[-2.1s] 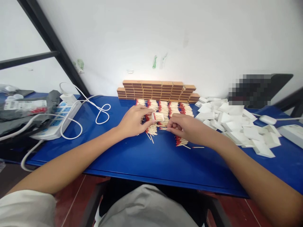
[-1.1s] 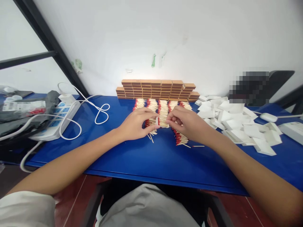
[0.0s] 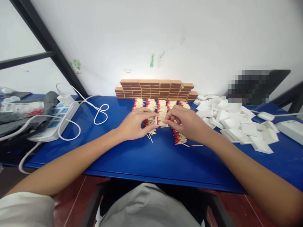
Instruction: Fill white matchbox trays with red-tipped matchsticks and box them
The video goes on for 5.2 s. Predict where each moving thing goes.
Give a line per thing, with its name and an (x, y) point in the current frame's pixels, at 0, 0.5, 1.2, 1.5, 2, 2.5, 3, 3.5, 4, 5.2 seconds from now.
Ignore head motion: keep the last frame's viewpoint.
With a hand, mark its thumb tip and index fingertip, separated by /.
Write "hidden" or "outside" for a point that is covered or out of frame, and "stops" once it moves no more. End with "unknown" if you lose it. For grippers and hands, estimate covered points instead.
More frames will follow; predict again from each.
white matchbox tray with matches: (160, 120) (161, 122) (161, 120) (161, 119) (159, 117) (158, 116) (158, 116) (158, 116) (161, 119) (157, 114)
left hand: (158, 127)/(159, 116) (158, 128)/(159, 118) (159, 126)/(159, 116) (159, 126)/(159, 116) (157, 122)/(156, 113) (155, 120)/(154, 112) (156, 121)/(155, 112) (156, 121)/(155, 112) (157, 124)/(157, 114) (155, 118)/(153, 109)
right hand: (166, 121)/(168, 121) (165, 124)/(168, 125) (166, 120)/(170, 123) (163, 120)/(167, 122) (168, 119)/(170, 121) (168, 127)/(168, 128) (168, 127)/(170, 130) (169, 128)/(170, 131) (167, 120)/(170, 123) (165, 126)/(161, 127)

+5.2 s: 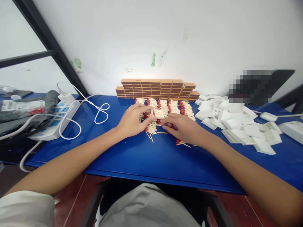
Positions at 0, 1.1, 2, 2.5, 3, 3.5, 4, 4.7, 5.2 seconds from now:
white matchbox tray with matches: (158, 113) (158, 114) (162, 119) (159, 114) (159, 114) (158, 115) (159, 117) (162, 120) (158, 115)
left hand: (155, 118)/(154, 109) (155, 119)/(154, 109) (159, 126)/(159, 116) (156, 119)/(155, 111) (155, 119)/(155, 110) (156, 120)/(155, 111) (156, 123)/(156, 114) (160, 126)/(159, 116) (155, 119)/(155, 111)
right hand: (165, 126)/(162, 127) (167, 128)/(168, 131) (168, 120)/(170, 122) (168, 120)/(169, 123) (169, 126)/(169, 128) (169, 126)/(171, 129) (168, 121)/(172, 125) (166, 122)/(167, 124) (169, 126)/(169, 129)

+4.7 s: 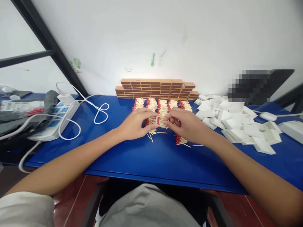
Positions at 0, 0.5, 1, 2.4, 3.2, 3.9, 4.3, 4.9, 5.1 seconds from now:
white matchbox tray with matches: (161, 120) (158, 115) (158, 116) (159, 114) (159, 116) (162, 121) stops
left hand: (160, 126)/(159, 116) (155, 119)/(154, 111) (156, 121)/(155, 112) (155, 119)/(154, 110) (156, 120)/(155, 112) (159, 127)/(160, 116) stops

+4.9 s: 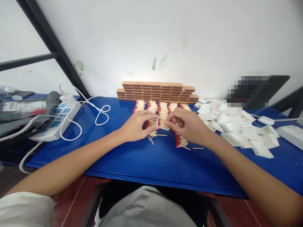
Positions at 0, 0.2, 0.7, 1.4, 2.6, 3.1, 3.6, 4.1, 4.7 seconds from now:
white matchbox tray with matches: (162, 122) (163, 123) (162, 122) (163, 122) (150, 112) (155, 107) (159, 111) (156, 111) hidden
orange-brown matchbox sleeve: (189, 88) (189, 88) (189, 88) (189, 88) hidden (169, 108) (170, 109) (163, 109) (159, 118)
left hand: (160, 128)/(161, 118) (161, 129)/(161, 119) (160, 128)/(160, 119) (160, 127)/(161, 118) (154, 116)/(153, 108) (153, 114)/(151, 106) (155, 117)/(154, 107) (157, 118)/(155, 108) (162, 128)/(157, 114)
right hand: (166, 123)/(168, 124) (166, 124)/(168, 124) (166, 124)/(168, 125) (171, 118)/(175, 120) unknown

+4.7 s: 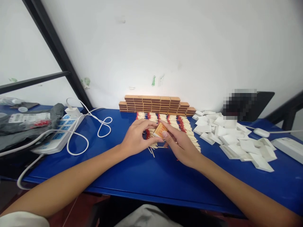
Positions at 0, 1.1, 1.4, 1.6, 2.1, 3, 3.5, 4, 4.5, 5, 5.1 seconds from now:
orange-brown matchbox sleeve: (160, 131) (118, 100) (119, 101) stops
left hand: (163, 141)/(158, 126) (114, 101)/(114, 98) (119, 104)/(118, 100) (119, 105)/(119, 100) (123, 110)/(117, 104) (124, 110)/(117, 109) (126, 110)/(117, 111) (126, 110)/(117, 111) (126, 108)/(117, 110) (126, 107)/(117, 108) (126, 106)/(117, 107)
right hand: (163, 132)/(157, 120) (167, 126)/(164, 126) (166, 127)/(163, 127) (166, 127)/(164, 128) (166, 128)/(164, 130) (166, 128)/(165, 129) (167, 128)/(166, 130) (167, 129)/(166, 132) stops

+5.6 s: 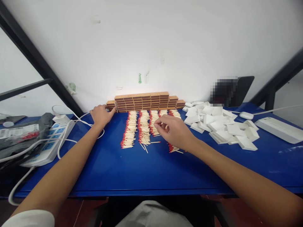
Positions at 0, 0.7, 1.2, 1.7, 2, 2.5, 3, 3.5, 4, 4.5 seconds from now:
empty white matchbox tray: hidden hidden hidden (200, 111) (198, 113) (190, 111) (165, 117) (158, 130) (147, 122) (148, 123)
left hand: (116, 107)/(108, 109) (116, 106)/(110, 103) (130, 117)/(130, 119) (136, 120)/(135, 118) (136, 120)/(135, 117) (137, 121)/(136, 120) (150, 132)/(147, 124) (160, 141)/(154, 130) (146, 129)/(143, 121) (146, 128)/(143, 121)
right hand: (157, 125)/(157, 129) (171, 110)/(170, 113) (185, 100)/(186, 100) (193, 119)/(193, 114) (193, 120)/(194, 117) (190, 115)/(190, 109) (160, 121)/(162, 114) (151, 129)/(158, 124) (159, 126)/(160, 128) (161, 136)/(163, 138)

